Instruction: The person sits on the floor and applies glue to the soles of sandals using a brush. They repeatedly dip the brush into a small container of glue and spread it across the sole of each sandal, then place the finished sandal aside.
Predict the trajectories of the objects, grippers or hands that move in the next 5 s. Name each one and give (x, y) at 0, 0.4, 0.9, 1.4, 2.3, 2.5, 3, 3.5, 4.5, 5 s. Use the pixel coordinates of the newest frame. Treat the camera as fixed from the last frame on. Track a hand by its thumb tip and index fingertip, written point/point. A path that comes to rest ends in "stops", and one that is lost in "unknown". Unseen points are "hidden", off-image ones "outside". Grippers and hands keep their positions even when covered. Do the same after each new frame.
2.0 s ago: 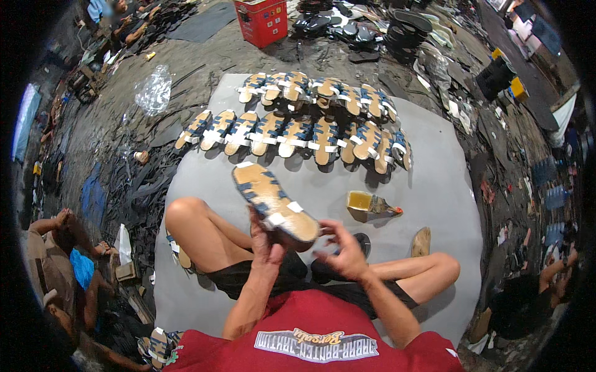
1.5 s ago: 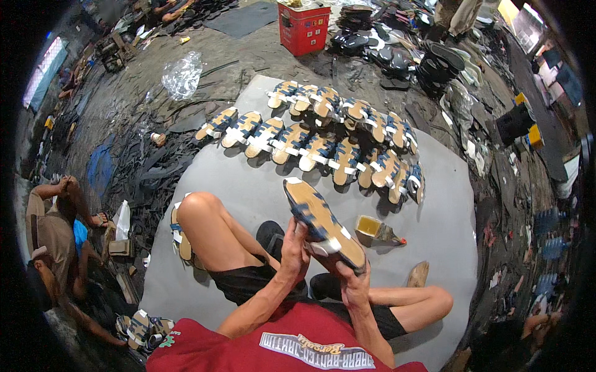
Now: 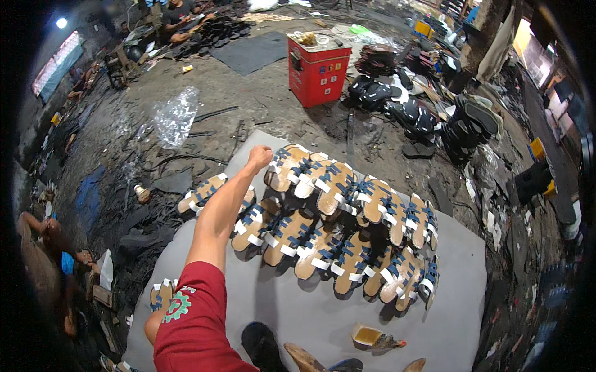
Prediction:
wooden shoe last: (305, 359) (322, 357) outside outside outside outside outside outside outside outside
sandal with blue and white straps: hidden hidden (176, 298) (176, 298) (161, 284) (116, 306) (140, 314) (152, 332) stops
sandal with blue and white straps: hidden hidden hidden hidden (155, 319) (155, 319) (155, 319) (164, 303) (183, 364) (185, 370)
left hand: (268, 156)/(269, 153) (228, 193)/(229, 189) (211, 336)/(220, 333) (230, 354)/(234, 348) (167, 309)/(166, 300) (134, 323)/(137, 312) (154, 332)/(159, 324) (182, 315)/(179, 318) outside outside/(211, 370)
right hand: outside outside/(341, 362) outside/(324, 368) outside/(324, 371) outside outside outside outside outside outside

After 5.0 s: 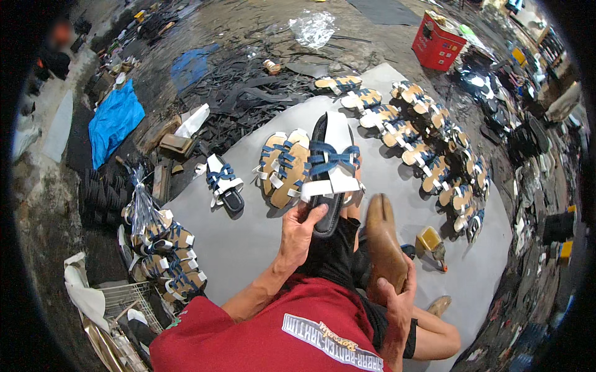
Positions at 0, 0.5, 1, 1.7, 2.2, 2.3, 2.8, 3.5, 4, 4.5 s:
wooden shoe last: (385, 247) (386, 237) (362, 227) (360, 203) (379, 227) (383, 232) hidden hidden hidden hidden
sandal with blue and white straps: (331, 172) (383, 188) (363, 192) (356, 175) (378, 192) (385, 204) (375, 235) stops
glue brush with orange-tipped handle: (440, 257) (440, 257) (440, 257) (440, 257) (440, 257) (440, 257) (440, 257) (447, 256) (452, 243) (447, 243)
left hand: (325, 208)/(326, 201) (361, 251)/(367, 218) (347, 193)/(365, 197) (356, 177)/(370, 180) (360, 197)/(370, 196) (352, 201)/(377, 202) (348, 197)/(372, 210) (352, 201)/(382, 224) (345, 200)/(370, 216) (349, 201)/(369, 216)
right hand: (380, 280)/(400, 253) (382, 254)/(402, 230) (364, 231)/(379, 220) (369, 195)/(381, 179) (380, 246)/(398, 222) (390, 255)/(392, 237) (429, 260)/(421, 258) (449, 251)/(443, 251) (445, 241)/(447, 240) (440, 241)/(443, 239)

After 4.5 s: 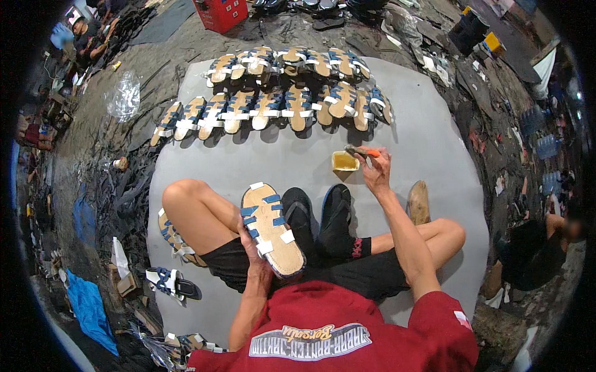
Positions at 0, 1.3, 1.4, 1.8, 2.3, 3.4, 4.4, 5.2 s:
sandal with blue and white straps: (271, 230) (270, 225) (277, 229) (269, 230) (263, 234) (273, 248) (268, 249) (247, 239)
glue brush with orange-tipped handle: (363, 153) (336, 204) (326, 214) (342, 203) (304, 194) (273, 193) (276, 188) (293, 209)
left hand: (237, 217)/(266, 208) (234, 242)/(264, 210) (239, 244)/(269, 212) (214, 243)/(254, 220) (214, 232)/(255, 209) (239, 215)/(273, 206) (226, 220)/(266, 210) (205, 220)/(238, 206)
right hand: (356, 156)/(357, 152) (304, 205)/(307, 193) (292, 209)/(297, 195) (312, 199)/(313, 190) (293, 194)/(294, 176) (282, 208)/(283, 195) (282, 203)/(278, 191) (306, 208)/(304, 198)

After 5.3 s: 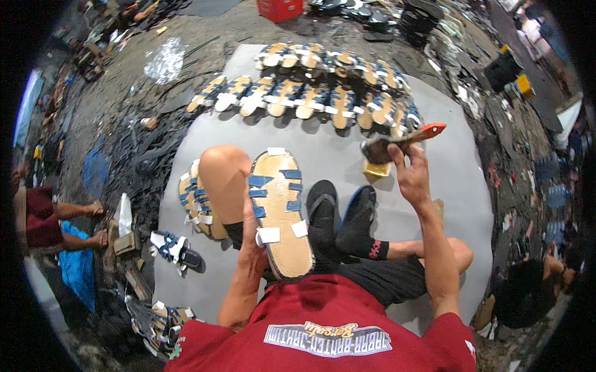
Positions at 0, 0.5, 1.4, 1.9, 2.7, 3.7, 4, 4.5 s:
wooden shoe last: hidden hidden hidden hidden hidden (269, 237) (268, 228) (290, 230)
sandal with blue and white straps: (280, 214) (285, 206) (305, 196) (301, 202) (289, 196) (263, 178) (259, 174) (286, 174)
glue brush with orange-tipped handle: (402, 142) (382, 164) (401, 143) (348, 162) (335, 170) (344, 156) (359, 158) (322, 168)
left hand: (245, 184)/(279, 180) (250, 209)/(272, 195) (269, 187)/(304, 181) (272, 197)/(296, 186) (261, 199)/(286, 180) (229, 184)/(249, 163) (227, 181)/(241, 160) (255, 181)/(273, 170)
right hand: (386, 152)/(385, 150) (379, 166)/(382, 161) (398, 147)/(382, 144) (324, 189)/(328, 175) (320, 199)/(327, 188) (329, 171)/(317, 175) (338, 176)/(328, 180) (302, 189)/(301, 181)

